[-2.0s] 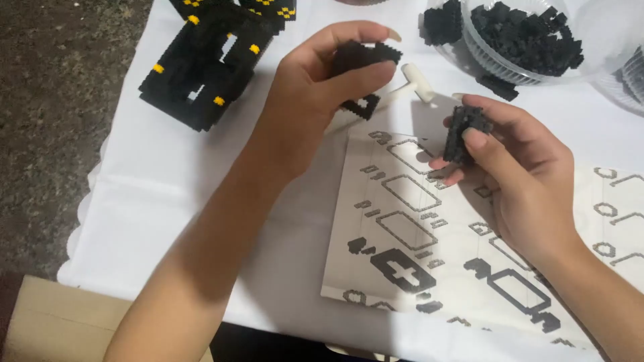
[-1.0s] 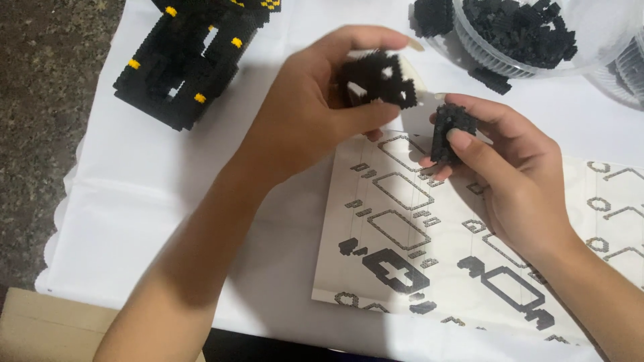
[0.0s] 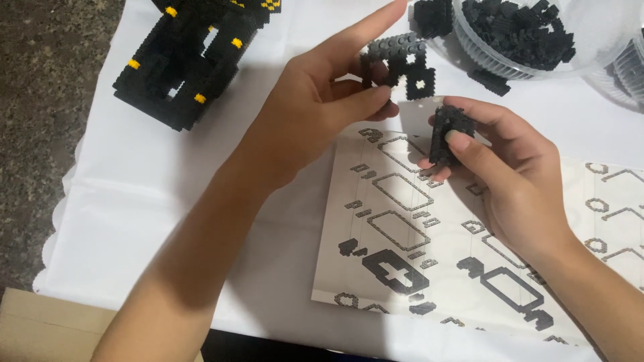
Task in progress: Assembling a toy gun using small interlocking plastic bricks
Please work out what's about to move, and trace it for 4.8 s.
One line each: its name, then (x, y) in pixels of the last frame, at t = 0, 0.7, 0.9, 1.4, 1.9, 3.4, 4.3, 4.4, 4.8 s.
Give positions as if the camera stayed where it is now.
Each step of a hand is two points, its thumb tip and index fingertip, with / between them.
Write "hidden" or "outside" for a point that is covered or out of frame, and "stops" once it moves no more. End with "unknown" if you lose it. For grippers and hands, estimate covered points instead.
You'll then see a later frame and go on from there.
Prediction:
black brick frame assembly with holes: (399, 65) (403, 65) (407, 65) (396, 43) (400, 49) (406, 56) (423, 77) (423, 78) (427, 84)
left hand: (387, 92)/(399, 4) (389, 117)/(405, 9) (393, 113)/(404, 14) (386, 87)/(386, 30) (392, 88)/(379, 69) (397, 93)/(400, 27) (410, 109)/(419, 48) (410, 111)/(421, 48) (412, 113)/(425, 49)

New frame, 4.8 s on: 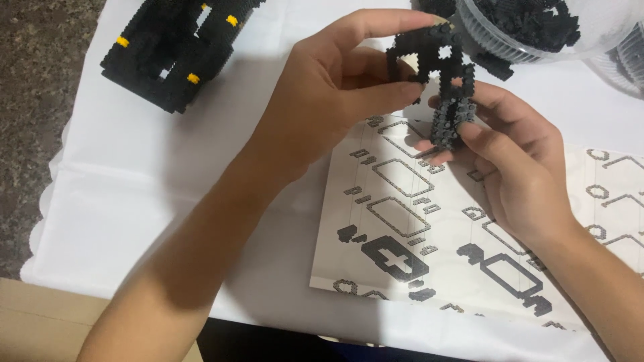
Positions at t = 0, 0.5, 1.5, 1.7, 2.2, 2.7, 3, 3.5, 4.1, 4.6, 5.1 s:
black brick frame assembly with holes: (433, 60) (443, 64) (463, 113) (457, 115) (457, 116) (465, 121) (459, 103) (439, 81) (434, 120) (455, 124) (444, 121)
left hand: (416, 92)/(432, 23) (423, 78)/(445, 22) (439, 106)/(452, 75) (438, 107)/(451, 77) (439, 112)/(451, 83) (447, 123)/(454, 93) (432, 99)/(443, 74) (408, 68)/(419, 50) (424, 113)/(436, 83) (457, 140)/(464, 94) (447, 126)/(444, 94)
right hand: (468, 126)/(447, 87) (470, 129)/(447, 89) (455, 143)/(436, 95) (454, 139)/(433, 103) (459, 135)/(437, 102) (477, 107)/(427, 97) (540, 105)/(431, 85) (466, 131)/(435, 118) (470, 127)/(418, 122) (467, 133)/(446, 105) (454, 135)/(456, 81)

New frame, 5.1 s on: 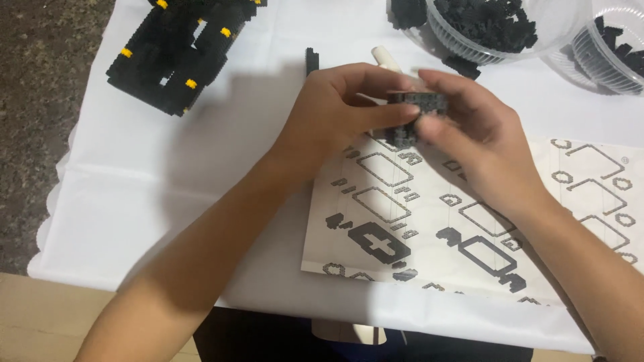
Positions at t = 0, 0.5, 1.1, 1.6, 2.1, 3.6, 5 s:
black brick frame assembly with holes: (415, 113) (414, 123) (420, 125) (406, 138) (414, 147) (416, 148) (408, 147)
small white plastic hammer: (383, 60) (383, 60) (361, 79) (351, 95) (338, 157) (379, 166) (354, 163)
left hand: (416, 116)/(413, 88) (408, 113)/(396, 103) (309, 99)/(310, 84) (312, 153)/(322, 133) (299, 214)/(323, 189) (311, 218)/(338, 180) (306, 204)/(331, 189)
right hand: (424, 124)/(424, 78) (398, 151)/(403, 91) (400, 150)/(405, 98) (404, 168)/(395, 110) (420, 179)/(400, 121) (408, 181)/(398, 127) (393, 181)/(395, 129)

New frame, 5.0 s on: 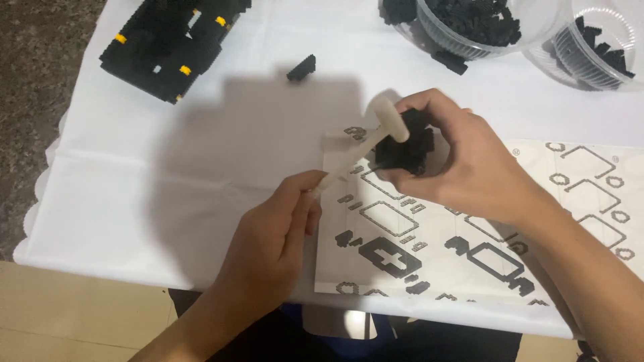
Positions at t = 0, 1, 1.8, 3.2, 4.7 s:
black brick frame assembly with holes: (404, 143) (400, 123) (398, 129) (464, 113) (420, 96)
small white plastic hammer: (354, 156) (337, 136) (352, 131) (386, 128) (366, 61)
left hand: (305, 199)/(329, 185) (287, 180)/(308, 162) (295, 182)/(317, 149) (309, 188)/(337, 150) (295, 118)/(326, 83)
right hand: (390, 176)/(392, 126) (386, 160)/(388, 85) (405, 161)/(385, 79) (482, 109)/(438, 51) (437, 120)/(433, 65)

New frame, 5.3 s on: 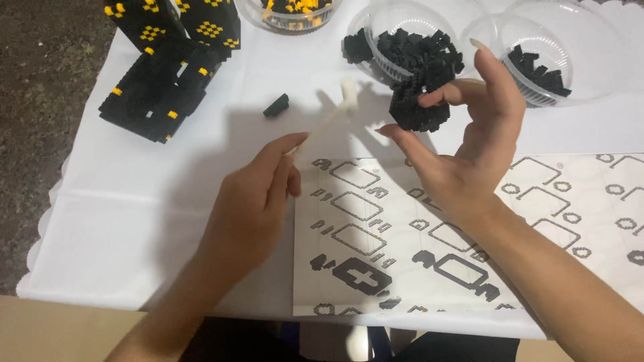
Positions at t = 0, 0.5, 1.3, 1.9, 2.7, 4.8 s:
black brick frame assembly with holes: (423, 96) (407, 119) (420, 79) (417, 76) (382, 111) (306, 94)
small white plastic hammer: (324, 125) (330, 124) (337, 123) (333, 57) hidden (315, 143)
left hand: (283, 162)/(305, 141) (374, 155)/(389, 95) (317, 140)/(313, 131) (301, 85)/(316, 98) (370, 153)/(367, 80) (296, 123)/(299, 75)
right hand: (383, 126)/(485, 60) (391, 143)/(466, 97) (407, 118)/(464, 84) (405, 115)/(461, 94) (378, 137)/(394, 150) unknown

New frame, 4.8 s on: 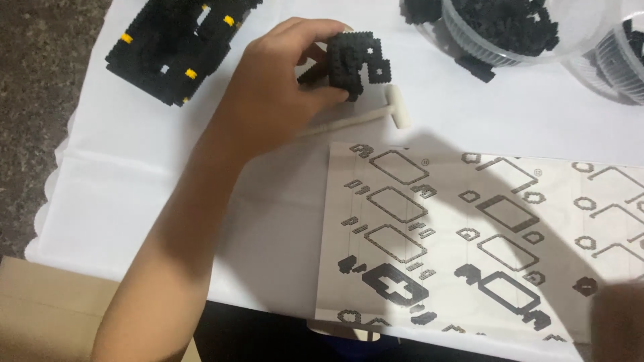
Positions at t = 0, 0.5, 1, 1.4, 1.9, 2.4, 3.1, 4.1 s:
black brick frame assembly with holes: (356, 63) (344, 66) (290, 5) (282, 36) (274, 35) stops
short black brick strip: (310, 75) (310, 75) (310, 75) (310, 75) (310, 75) (333, 71) (364, 80) (373, 85)
short black brick strip: hidden hidden hidden hidden hidden (479, 69) (479, 94) (503, 91)
printed paper instruction sheet: (483, 246) (483, 246) (483, 246) (490, 238) (487, 232) (493, 237) stops
left hand: (335, 97)/(347, 35) (318, 93)/(335, 28) (278, 35)/outside (275, 67)/(269, 1) (284, 57)/outside (320, 83)/(341, 62) (356, 104)/(373, 58) (376, 116)/(391, 66)

